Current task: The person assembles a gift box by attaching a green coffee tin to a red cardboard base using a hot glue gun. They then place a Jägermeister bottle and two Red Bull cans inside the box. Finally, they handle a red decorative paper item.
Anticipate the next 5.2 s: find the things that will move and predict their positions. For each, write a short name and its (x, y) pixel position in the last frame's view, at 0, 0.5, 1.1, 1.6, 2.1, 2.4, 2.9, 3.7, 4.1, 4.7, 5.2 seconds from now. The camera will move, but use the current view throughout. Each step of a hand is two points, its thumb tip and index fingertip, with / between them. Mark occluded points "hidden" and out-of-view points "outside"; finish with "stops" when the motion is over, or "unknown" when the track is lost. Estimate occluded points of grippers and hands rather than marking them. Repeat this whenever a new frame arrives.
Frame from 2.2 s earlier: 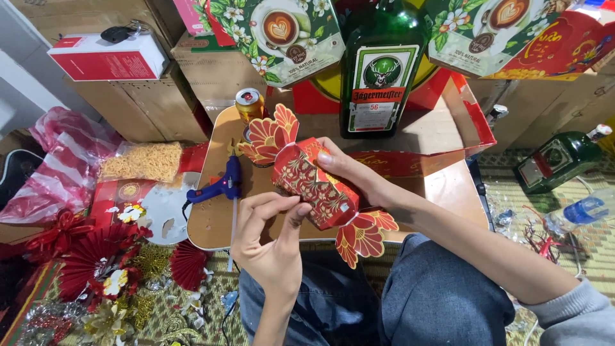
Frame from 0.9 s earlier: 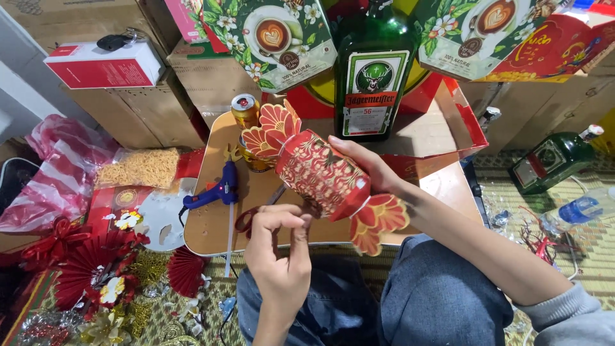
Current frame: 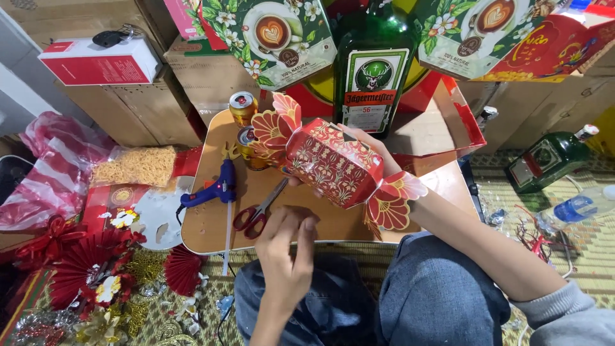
red and gold candy-shaped paper box: (333, 164) (327, 171) (292, 180) (302, 185) (304, 187) (304, 191) (309, 183) (315, 187) (308, 183) (305, 177) (301, 178)
left hand: (310, 222)/(314, 229) (306, 211)/(285, 185) (310, 204)/(271, 162) (317, 209)/(282, 172) (310, 206)/(288, 183) (298, 197)/(291, 198) (292, 240)/(290, 255) (312, 217)/(279, 195) (307, 213)/(285, 183) (302, 211)/(281, 188) (279, 202)/(271, 197)
right hand: (340, 128)/(308, 143) (341, 139)/(324, 147) (323, 187)/(313, 193) (323, 224)/(295, 155) (326, 225)/(293, 165) (326, 226)/(292, 169) (334, 215)/(301, 157) (345, 210)/(310, 160) (335, 219)/(304, 156) (319, 207)/(306, 169) (316, 207)/(302, 167)

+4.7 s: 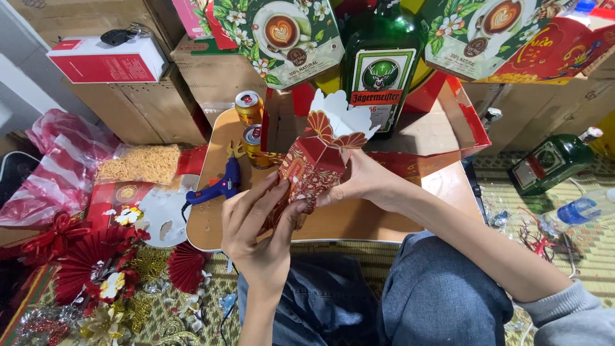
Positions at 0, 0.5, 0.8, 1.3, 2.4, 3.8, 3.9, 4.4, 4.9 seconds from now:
red and gold candy-shaped paper box: (309, 173) (305, 174) (309, 172) (325, 194) (333, 206) (325, 201) (325, 201) (321, 195) (322, 196)
left hand: (306, 206)/(286, 183) (284, 196)/(276, 191) (279, 203)/(275, 180) (307, 210)/(291, 175) (306, 220)/(306, 213) (308, 226)/(308, 217) (304, 228)/(309, 219) (300, 226)/(305, 218) (304, 223)/(309, 214)
right hand: (322, 203)/(310, 165) (320, 203)/(306, 164) (326, 181)/(309, 162) (350, 167)/(330, 173) (361, 241)/(341, 176) (344, 204)/(324, 184) (334, 176)/(323, 196) (336, 181)/(323, 184) (333, 170)/(322, 186)

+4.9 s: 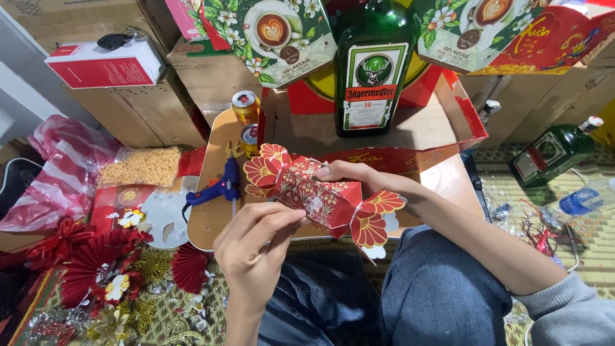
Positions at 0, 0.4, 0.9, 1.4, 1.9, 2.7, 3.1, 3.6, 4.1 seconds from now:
red and gold candy-shaped paper box: (318, 195) (317, 195) (318, 199) (318, 194) (318, 195) (325, 172) (322, 174) (312, 177) (305, 178)
left hand: (299, 222)/(304, 213) (304, 224)/(308, 211) (308, 235)/(310, 225) (308, 234)/(309, 226) (305, 226)/(307, 217) (300, 222)/(299, 221) (299, 208)/(299, 201) (301, 207)/(287, 212) (288, 194)/(279, 174)
right hand: (328, 168)/(319, 185) (338, 202)/(316, 176) (324, 177)/(312, 184) (347, 222)/(317, 175) (329, 171)/(315, 181) (332, 156)/(314, 135) (333, 161)/(327, 132) (315, 185)/(304, 133) (341, 160)/(298, 140)

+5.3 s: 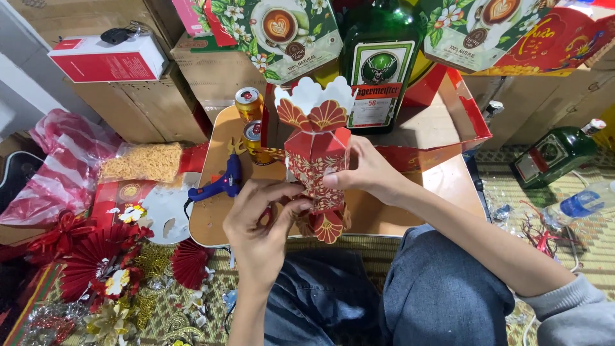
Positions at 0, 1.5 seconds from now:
left hand: (304, 202)/(299, 189) (323, 207)/(305, 192)

